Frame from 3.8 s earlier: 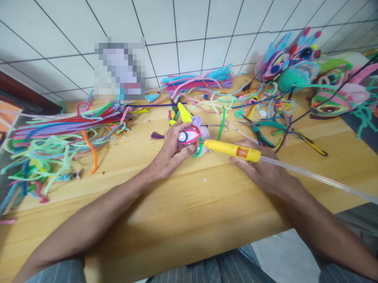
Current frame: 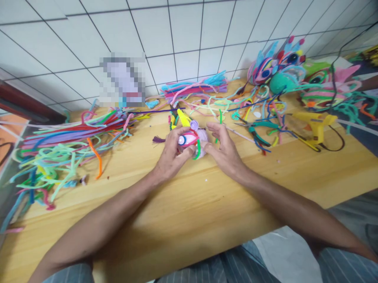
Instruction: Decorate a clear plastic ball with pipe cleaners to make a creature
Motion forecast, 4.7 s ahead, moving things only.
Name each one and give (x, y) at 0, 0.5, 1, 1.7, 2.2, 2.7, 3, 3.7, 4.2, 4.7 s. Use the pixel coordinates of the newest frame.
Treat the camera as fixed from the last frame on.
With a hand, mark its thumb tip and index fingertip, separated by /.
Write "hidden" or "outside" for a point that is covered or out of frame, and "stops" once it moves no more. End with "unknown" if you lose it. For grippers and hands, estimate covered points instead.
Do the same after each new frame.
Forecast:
thin metal forceps with ring handles: (214, 128) (214, 128) (214, 128) (213, 125) (216, 128) (228, 130) (213, 143) stops
right hand: (202, 143)/(205, 124) (218, 132)/(218, 128) (240, 133)/(237, 133) (219, 126)/(217, 122) (226, 128)/(228, 130) (238, 129)/(232, 131) (213, 147)/(203, 143) stops

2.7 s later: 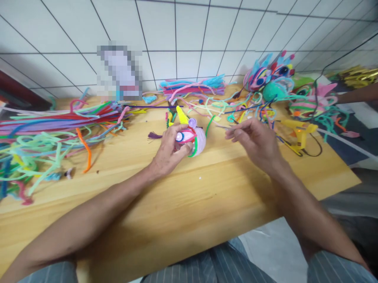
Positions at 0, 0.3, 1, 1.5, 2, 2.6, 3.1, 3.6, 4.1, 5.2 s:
thin metal forceps with ring handles: (227, 128) (215, 138) (210, 137) (210, 137) (212, 137) (212, 137) (211, 138) (210, 139) (209, 138) (195, 136)
right hand: (233, 130)/(228, 132) (209, 146)/(200, 141) (208, 146)/(197, 141) (207, 147)/(196, 142) (208, 146)/(197, 140) (208, 146)/(198, 140) (208, 145)/(198, 140) (208, 146)/(198, 139) (208, 145)/(198, 141) (213, 138)/(206, 134)

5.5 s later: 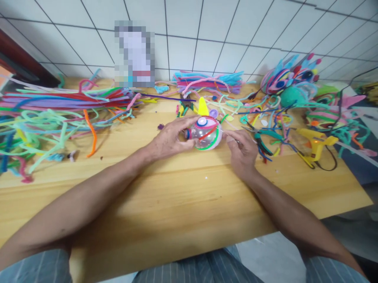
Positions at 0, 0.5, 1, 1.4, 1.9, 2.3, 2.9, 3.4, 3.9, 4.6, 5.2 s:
clear plastic ball decorated with pipe cleaners: (206, 133) (206, 132) (208, 128) (207, 129) (207, 130) (206, 136) (206, 133) (202, 128) (201, 120) stops
thin metal forceps with ring handles: (227, 135) (229, 133) (232, 126) (231, 128) (230, 129) (228, 133) (233, 129) hidden hidden hidden hidden
left hand: (200, 143)/(206, 122) (202, 142)/(207, 120) (206, 133)/(212, 113) (204, 134)/(209, 114) (204, 139)/(209, 111) (200, 146)/(217, 130) (198, 144)/(213, 131) (202, 133)/(207, 114) (202, 120)/(206, 107) unknown
right hand: (227, 137)/(220, 132) (228, 136)/(222, 131) (231, 131)/(227, 125) (230, 132)/(227, 126) (229, 132)/(224, 128) (225, 135)/(219, 132) (233, 130)/(226, 126) (212, 147)/(219, 124) (200, 135)/(208, 111) (203, 134)/(207, 109) (203, 140)/(208, 111)

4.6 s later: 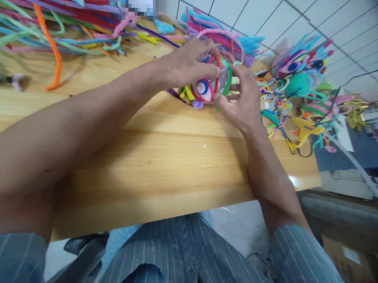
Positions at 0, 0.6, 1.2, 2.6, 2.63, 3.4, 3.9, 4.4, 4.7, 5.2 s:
clear plastic ball decorated with pipe cleaners: (213, 79) (213, 81) (213, 81) (214, 78) (215, 77) (220, 78) (210, 85) (212, 94) stops
right hand: (210, 98)/(222, 66) (209, 105)/(223, 68) (210, 104)/(222, 69) (212, 96)/(221, 64) (214, 95)/(222, 63) (221, 93)/(227, 63) (214, 98)/(217, 75) unknown

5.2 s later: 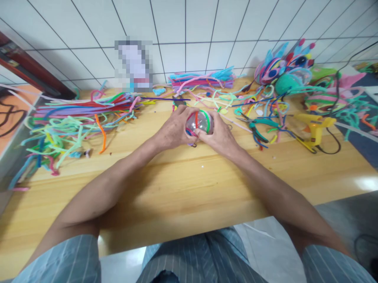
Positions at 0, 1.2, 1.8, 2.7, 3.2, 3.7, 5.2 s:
left hand: (198, 140)/(201, 114) (194, 142)/(198, 113) (196, 140)/(199, 113) (198, 131)/(199, 113) (198, 131)/(199, 113) (196, 119)/(197, 112) (199, 137)/(198, 114)
right hand: (195, 132)/(201, 115) (192, 132)/(202, 115) (195, 135)/(199, 116) (193, 136)/(197, 112) (193, 140)/(197, 110) (191, 140)/(197, 108) (195, 140)/(195, 110)

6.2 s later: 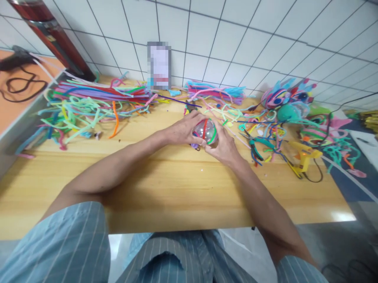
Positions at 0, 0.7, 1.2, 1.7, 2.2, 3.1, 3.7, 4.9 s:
clear plastic ball decorated with pipe cleaners: (206, 132) (208, 132) (208, 131) (207, 132) (209, 129) (201, 120) (199, 132) (192, 137)
left hand: (207, 147)/(211, 122) (204, 148)/(211, 122) (205, 147)/(213, 121) (210, 132)/(213, 121) unknown
right hand: (203, 144)/(209, 119) (203, 144)/(211, 119) (204, 144)/(212, 119) (204, 144)/(212, 118) (203, 142)/(216, 117) (195, 134)/(214, 113) (202, 134)/(205, 122) (186, 144)/(202, 124)

